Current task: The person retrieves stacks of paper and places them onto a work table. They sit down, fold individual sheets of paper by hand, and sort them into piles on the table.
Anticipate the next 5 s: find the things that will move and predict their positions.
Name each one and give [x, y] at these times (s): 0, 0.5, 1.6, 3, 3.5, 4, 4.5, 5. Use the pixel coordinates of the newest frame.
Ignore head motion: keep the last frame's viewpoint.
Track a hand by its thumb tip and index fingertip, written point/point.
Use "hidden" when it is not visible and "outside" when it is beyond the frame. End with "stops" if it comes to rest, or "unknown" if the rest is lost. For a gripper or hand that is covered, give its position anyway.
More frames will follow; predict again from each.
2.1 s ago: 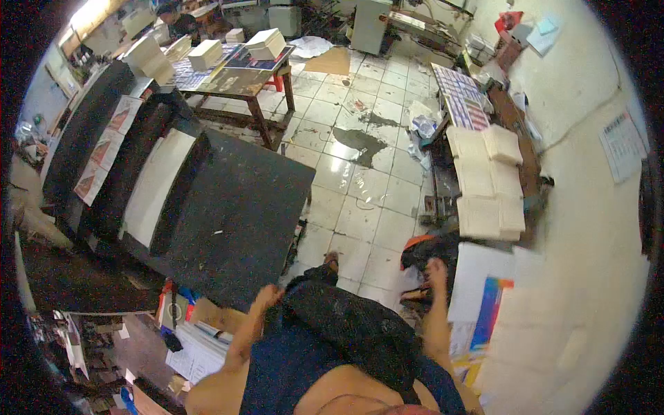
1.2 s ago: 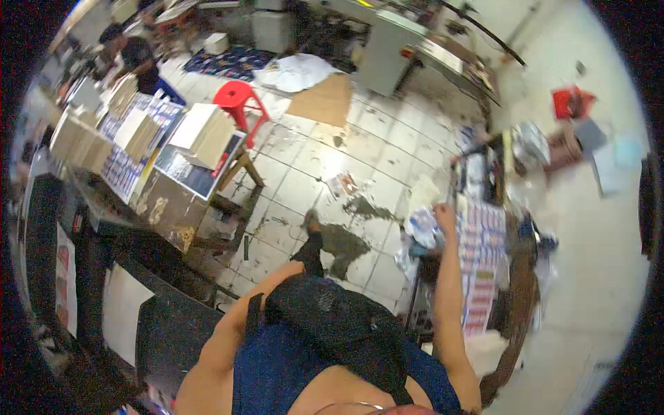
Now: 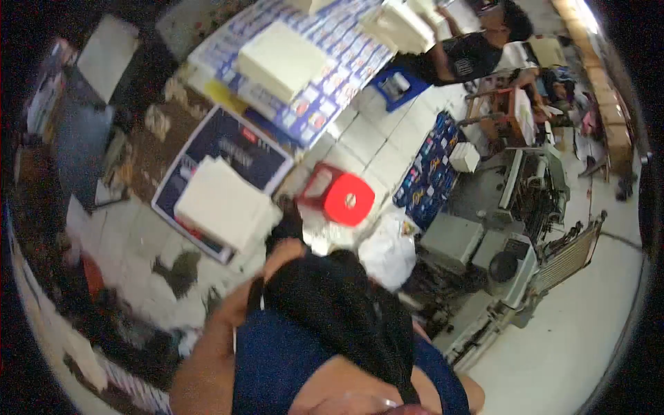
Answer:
folded cream printed sheet: hidden hidden [289, 232] [315, 319] hidden hidden hidden hidden
left hand: [304, 258]/[294, 260] [348, 208]/[339, 213] [281, 243]/[270, 246] [315, 325]/[314, 327] [266, 379]/[272, 377] [177, 387]/[181, 387] [127, 372]/[130, 372] [119, 338]/[118, 335]
right hand: [347, 272]/[352, 275] [403, 191]/[403, 190] [293, 209]/[283, 217] [162, 209]/[164, 199] [79, 341]/[75, 340] unknown

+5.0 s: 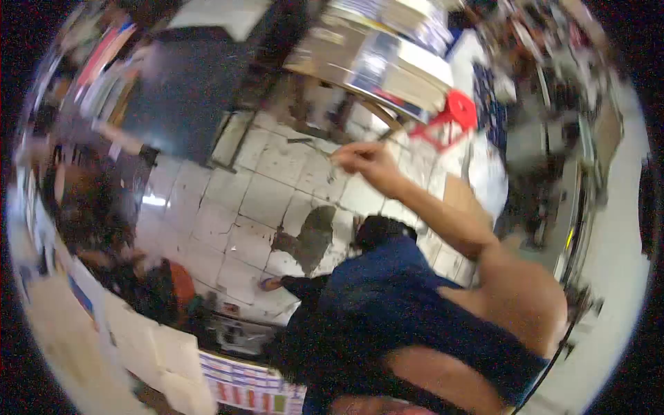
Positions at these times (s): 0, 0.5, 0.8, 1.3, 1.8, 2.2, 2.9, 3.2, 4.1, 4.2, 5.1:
folded cream printed sheet: hidden hidden hidden hidden [484, 91] [417, 67] [428, 47] [425, 43] [420, 57] stops
left hand: [261, 306]/[256, 305] [380, 163]/[370, 163] [408, 155]/[399, 159] [462, 164]/[456, 170] [502, 70]/[503, 79] [439, 53]/[434, 56] [455, 53]/[450, 53] [456, 45]/[453, 46] [436, 54]/[430, 52] [443, 46]/[439, 42] [407, 6]/[402, 6]
right hand: [337, 163]/[334, 162] [511, 70]/[505, 71] [473, 10]/[472, 13] [442, 2]/[444, 4] [426, 14]/[422, 10] [449, 9]/[446, 10] [452, 30]/[449, 29] [452, 34]/[447, 23] [446, 35]/[440, 25] [453, 20]/[447, 14] outside/[396, 5]

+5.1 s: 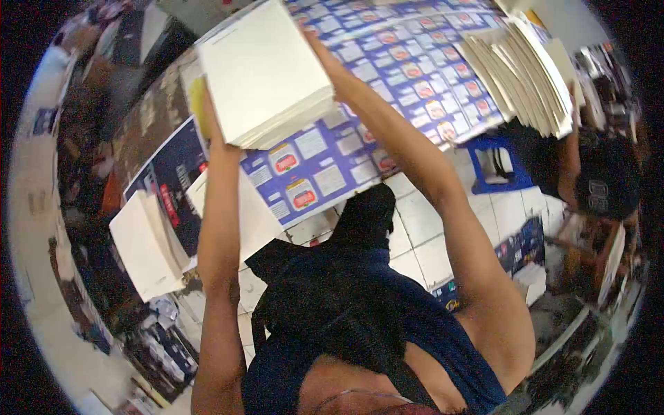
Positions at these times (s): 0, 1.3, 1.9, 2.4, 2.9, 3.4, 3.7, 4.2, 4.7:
thick stack of cream paper: [265, 75] [88, 158] [115, 166] [120, 159] stops
folded cream printed sheet: [249, 216] [249, 216] [249, 216] [239, 204] [218, 195] [219, 198] [214, 202] [197, 199] [211, 197]
left hand: [211, 82]/[237, 68] [55, 162]/[63, 143] [87, 178]/[95, 166] [51, 244]/[53, 225] [185, 234]/[196, 218] [178, 239]/[189, 211] [182, 238]/[188, 216] [188, 228]/[191, 226] [192, 223]/[196, 212]
right hand: [307, 37]/[296, 48] [71, 117]/[66, 138] [107, 133]/[119, 138] [227, 213]/[251, 170] [231, 205]/[241, 200] [228, 186]/[226, 186] [215, 190]/[217, 191] [185, 194]/[200, 191] [262, 111]/[265, 104]

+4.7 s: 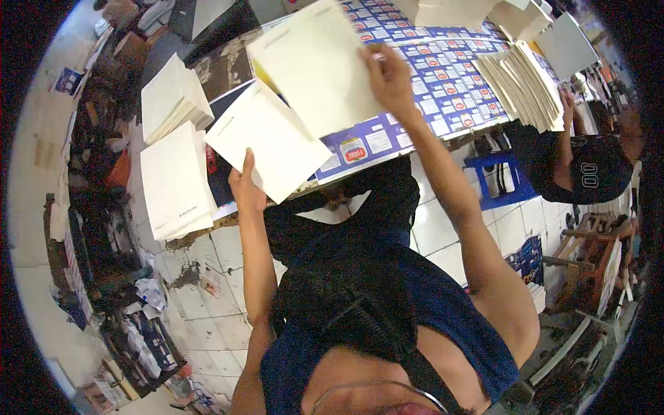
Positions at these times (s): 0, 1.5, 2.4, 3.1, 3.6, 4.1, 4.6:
folded cream printed sheet: [268, 140] [276, 118] [276, 118] [276, 118] [276, 118] [276, 118] hidden
folded cream printed sheet: [320, 68] [365, 42] [381, 42] [381, 42] [381, 42] [381, 42] hidden
folded cream printed sheet: hidden [164, 186] [213, 136] [253, 153] [257, 168] [257, 195] [276, 116]
left hand: [250, 151]/[253, 146] [149, 191]/[131, 198] [178, 145]/[138, 142] [228, 171]/[245, 162] [251, 178]/[252, 159] [253, 207]/[253, 200] [257, 127]/[258, 125]
right hand: [363, 54]/[363, 53] [367, 19]/[374, 8] [281, 115]/[280, 100] [299, 124]/[293, 130] [298, 127]/[284, 137] [287, 183]/[288, 182] [405, 17]/[410, 28]

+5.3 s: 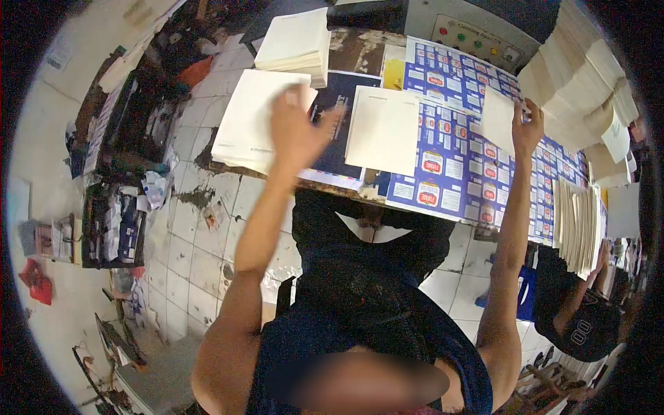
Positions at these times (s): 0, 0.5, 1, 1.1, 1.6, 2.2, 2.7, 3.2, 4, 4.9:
folded cream printed sheet: [259, 119] [264, 109] [367, 130] [369, 131] [369, 148] [372, 154] [401, 135] [408, 129] [394, 122] [394, 122]
folded cream printed sheet: hidden hidden hidden hidden hidden hidden [450, 109] [501, 121] stops
folded cream printed sheet: hidden hidden hidden hidden hidden hidden hidden [270, 114] [260, 116] [342, 137]
left hand: [335, 113]/[299, 88] [241, 107]/[228, 95] [314, 141]/[298, 116] [330, 146]/[342, 135] [340, 152]/[355, 156] [348, 155]/[350, 147] [368, 127]/[369, 122] [381, 117]/[376, 113] [301, 137]/[284, 111] [315, 149]/[322, 135]
right hand: [517, 102]/[525, 101] [394, 101]/[405, 67] [417, 138]/[422, 144] [416, 140]/[419, 146] [416, 141]/[404, 143] [415, 147]/[408, 149] [473, 123]/[466, 126] [523, 123]/[526, 133] [482, 105]/[482, 105] [392, 173]/[391, 158]

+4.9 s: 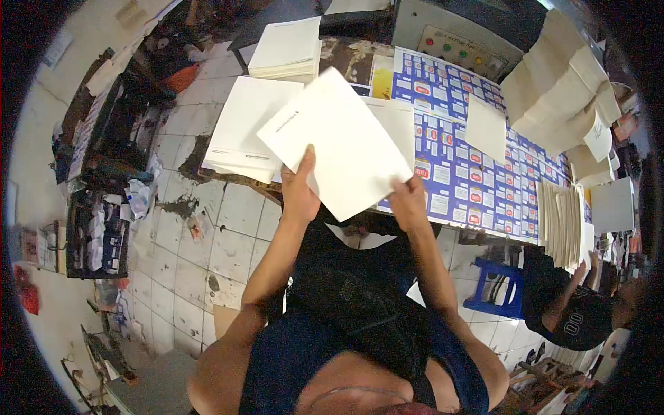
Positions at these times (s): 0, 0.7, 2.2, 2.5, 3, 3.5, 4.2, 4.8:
folded cream printed sheet: [337, 143] [349, 180] [359, 182] [358, 171] [409, 124] [392, 135] [386, 113] [386, 113]
folded cream printed sheet: hidden hidden hidden [389, 157] [466, 112] [483, 128] stops
folded cream printed sheet: hidden hidden hidden hidden [271, 118] [271, 118] [327, 160] [364, 179]
left hand: [313, 154]/[318, 142] [324, 174]/[337, 172] [333, 187]/[336, 181] [348, 167]/[349, 160] [400, 116]/[394, 113] [379, 127]/[359, 102] [299, 192]/[318, 179] [344, 172]/[348, 161]
right hand: [386, 178]/[384, 164] [389, 180]/[390, 187] [401, 176]/[399, 183] [432, 159]/[427, 162] [501, 120]/[497, 121] [505, 132]/[510, 136] [375, 124]/[358, 132] [404, 197]/[410, 188]

